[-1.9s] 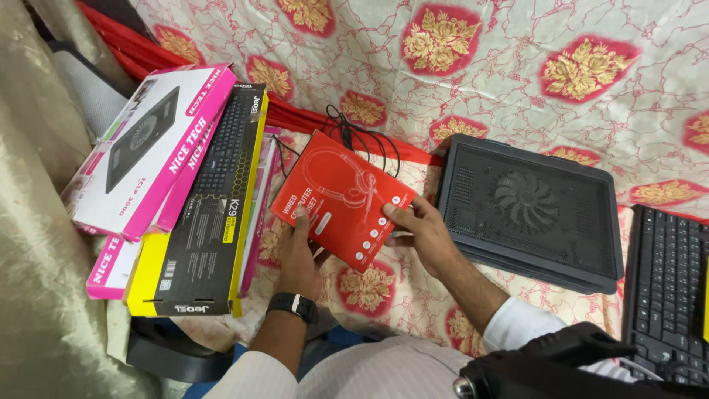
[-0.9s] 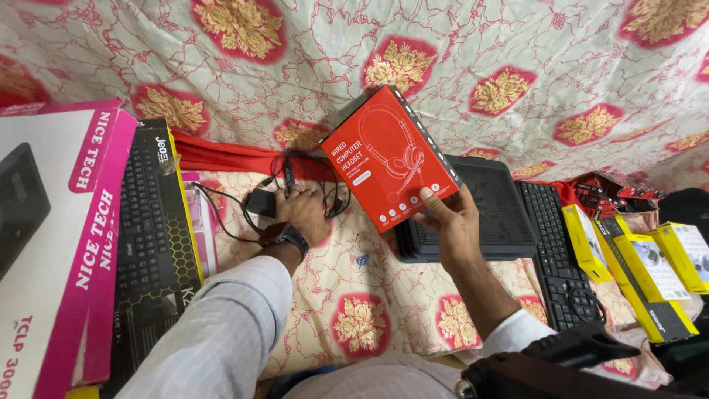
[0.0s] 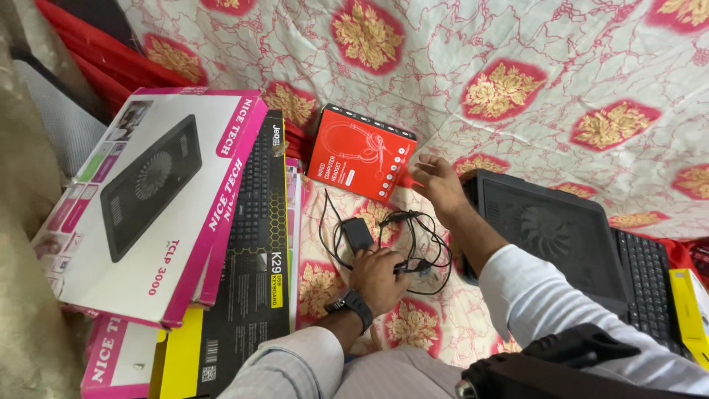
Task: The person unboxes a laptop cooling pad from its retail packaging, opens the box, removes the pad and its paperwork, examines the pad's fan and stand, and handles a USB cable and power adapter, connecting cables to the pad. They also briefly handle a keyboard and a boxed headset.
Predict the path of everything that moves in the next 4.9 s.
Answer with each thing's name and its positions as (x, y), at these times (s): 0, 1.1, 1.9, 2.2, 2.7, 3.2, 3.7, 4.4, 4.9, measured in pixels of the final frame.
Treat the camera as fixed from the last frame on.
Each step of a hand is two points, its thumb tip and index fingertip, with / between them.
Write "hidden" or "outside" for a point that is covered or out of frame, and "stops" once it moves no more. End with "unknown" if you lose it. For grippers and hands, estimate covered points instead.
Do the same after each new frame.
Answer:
black power adapter with cord: (357, 234) (381, 261) (392, 261) (400, 262) stops
thin black USB cable with stick-shaped end: (401, 217) (416, 214) (392, 232) (401, 225) (549, 182) (532, 219) (416, 139) (434, 187) (488, 198)
left hand: (401, 273)/(400, 265) (401, 216)/(402, 229) (384, 229)/(382, 258) (404, 244)/(401, 266) (364, 209)/(343, 216) (487, 201)/(478, 179) (395, 122)/(400, 143) (281, 152)/(301, 160) (390, 158)/(365, 161)
right hand: (414, 168)/(419, 159) (467, 256)/(458, 266) (456, 257)/(468, 238) (413, 244)/(424, 215) (573, 174)/(537, 168) (570, 192)/(525, 192) (538, 215)/(517, 210) (646, 245)/(640, 245) (701, 260)/(700, 262)

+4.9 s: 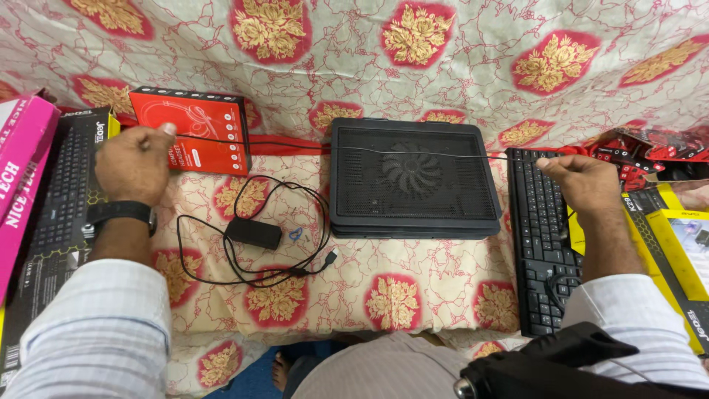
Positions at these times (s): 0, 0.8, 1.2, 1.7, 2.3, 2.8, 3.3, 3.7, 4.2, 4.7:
black power adapter with cord: (254, 233) (261, 236) (255, 235) (248, 241) (290, 183) (420, 221) (450, 255) (417, 223) (401, 171) (372, 169)
thin black USB cable with stick-shaped end: (360, 150) (315, 167) stops
left hand: (167, 129)/(154, 138) (244, 212)/(226, 210) (250, 233)/(230, 215) (222, 257)/(221, 229) (220, 262)/(217, 223) (81, 171)/(112, 167) (37, 123)/(66, 129) (162, 186)/(128, 157) (246, 225)/(221, 220) (223, 209)/(214, 212)
right hand: (540, 164)/(545, 166) (454, 181)/(455, 178) (323, 277)/(320, 277) (297, 267)/(317, 263) (246, 214)/(261, 187) (456, 193)/(456, 194) (503, 229)/(498, 233) (397, 209)/(405, 214) (374, 179)/(409, 165) (254, 223)/(258, 207)

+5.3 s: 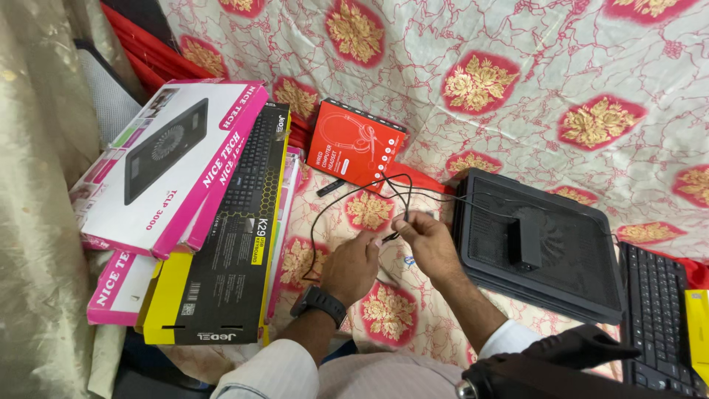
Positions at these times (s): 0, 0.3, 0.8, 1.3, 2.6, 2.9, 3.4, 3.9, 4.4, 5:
left hand: (377, 242)/(371, 241) (370, 258)/(367, 262) (391, 253)/(392, 254) (371, 212)/(375, 207) (388, 235)/(394, 234) (388, 234)/(393, 236) (375, 224)/(379, 224) (385, 223)/(397, 217) (363, 193)/(366, 198) (353, 170)/(346, 171)
right hand: (399, 222)/(395, 225) (420, 214)/(414, 216) (411, 216)/(403, 216) (401, 223)/(389, 231) (408, 234)/(401, 236) (403, 241)/(402, 253) (436, 254)/(441, 261) (409, 257)/(401, 275) (455, 244)/(448, 246) (408, 277)/(421, 267)

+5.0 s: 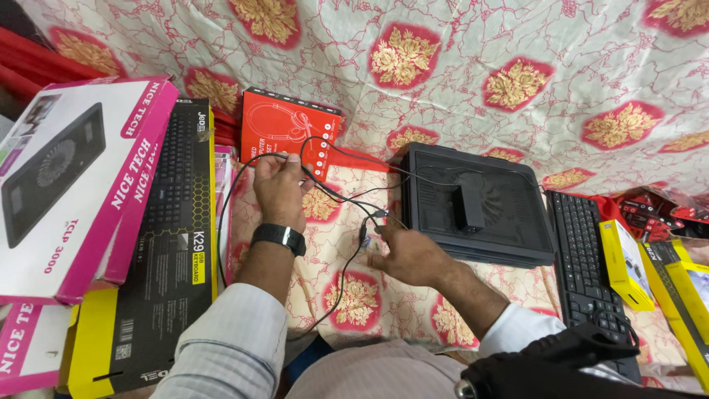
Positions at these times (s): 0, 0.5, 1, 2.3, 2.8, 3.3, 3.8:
black power adapter with cord: (469, 206) (470, 204) (474, 209) (465, 204) (376, 186) (395, 183) (428, 201)
thin black USB cable with stick-shaped end: (380, 188) (380, 188) (380, 188) (380, 188) (380, 188) (380, 188) (368, 101)
left hand: (293, 156)/(286, 159) (264, 154)/(263, 157) (324, 178)/(320, 161) (337, 202)/(337, 201) (282, 226)/(283, 227) (270, 235)/(268, 228) (309, 137)/(334, 158)
right hand: (368, 257)/(379, 244) (423, 195)/(404, 207) (408, 207)/(400, 230) (370, 169)/(363, 180) (442, 111)/(441, 128) (491, 111)/(477, 112) (391, 143)/(372, 153)

